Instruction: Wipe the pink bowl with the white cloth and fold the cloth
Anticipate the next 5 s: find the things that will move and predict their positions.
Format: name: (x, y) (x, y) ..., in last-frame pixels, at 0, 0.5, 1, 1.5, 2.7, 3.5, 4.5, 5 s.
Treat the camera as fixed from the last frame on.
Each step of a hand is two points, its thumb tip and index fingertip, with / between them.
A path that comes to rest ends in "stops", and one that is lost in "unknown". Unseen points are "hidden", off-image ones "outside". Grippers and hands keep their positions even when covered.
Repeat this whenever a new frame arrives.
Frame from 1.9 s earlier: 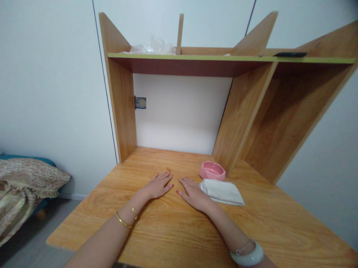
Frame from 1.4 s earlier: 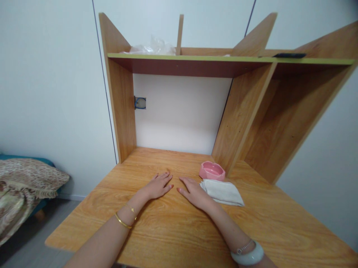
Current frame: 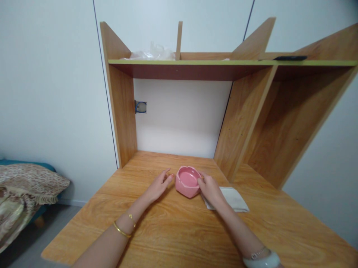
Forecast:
pink faceted bowl: (189, 182) (180, 185) (172, 184) (146, 167) hidden (142, 166) stops
folded white cloth: (230, 199) (230, 199) (230, 199) (230, 199) (230, 199) (196, 182) (157, 184) (142, 185)
left hand: (172, 176)/(171, 170) (172, 176)/(176, 179) (162, 177)/(167, 181) (138, 164)/(141, 167) unknown
right hand: (199, 179)/(192, 173) (191, 183)/(183, 179) (188, 181)/(188, 174) (188, 185)/(186, 177) (194, 186)/(196, 173) (193, 192)/(184, 186) (187, 198)/(175, 185) (185, 197)/(179, 189)

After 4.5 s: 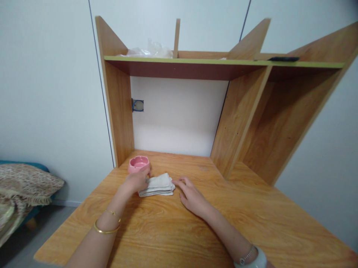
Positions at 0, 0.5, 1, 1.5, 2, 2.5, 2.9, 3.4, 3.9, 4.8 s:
folded white cloth: (159, 182) (140, 183) stops
right hand: (184, 196)/(172, 183) (183, 195)/(176, 187) (180, 189)/(180, 181) stops

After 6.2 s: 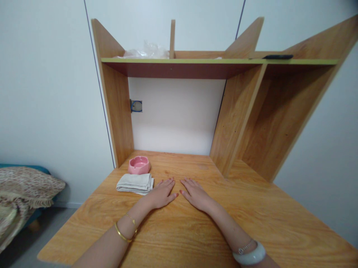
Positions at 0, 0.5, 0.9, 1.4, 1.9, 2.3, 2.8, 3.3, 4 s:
left hand: (179, 195)/(176, 182) (179, 196)/(177, 183) (179, 195)/(176, 183) (179, 196)/(176, 182) (175, 188)/(177, 177) (143, 162)/(137, 151) unknown

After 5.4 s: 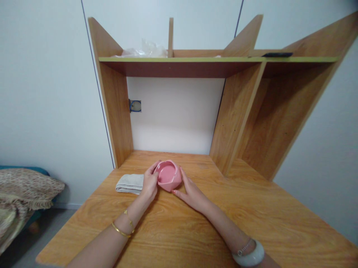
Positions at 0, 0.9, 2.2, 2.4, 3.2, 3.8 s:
pink faceted bowl: (168, 176) (173, 180) stops
folded white cloth: (132, 183) (132, 183) (125, 182) (141, 179) (195, 170) (194, 176)
left hand: (161, 171)/(161, 162) (166, 178)/(168, 166) (169, 178)/(166, 169) (170, 178)/(170, 170) (169, 175)/(170, 167) (169, 175)/(169, 167)
right hand: (173, 193)/(180, 167) (177, 193)/(182, 166) (134, 185)/(134, 178) unknown

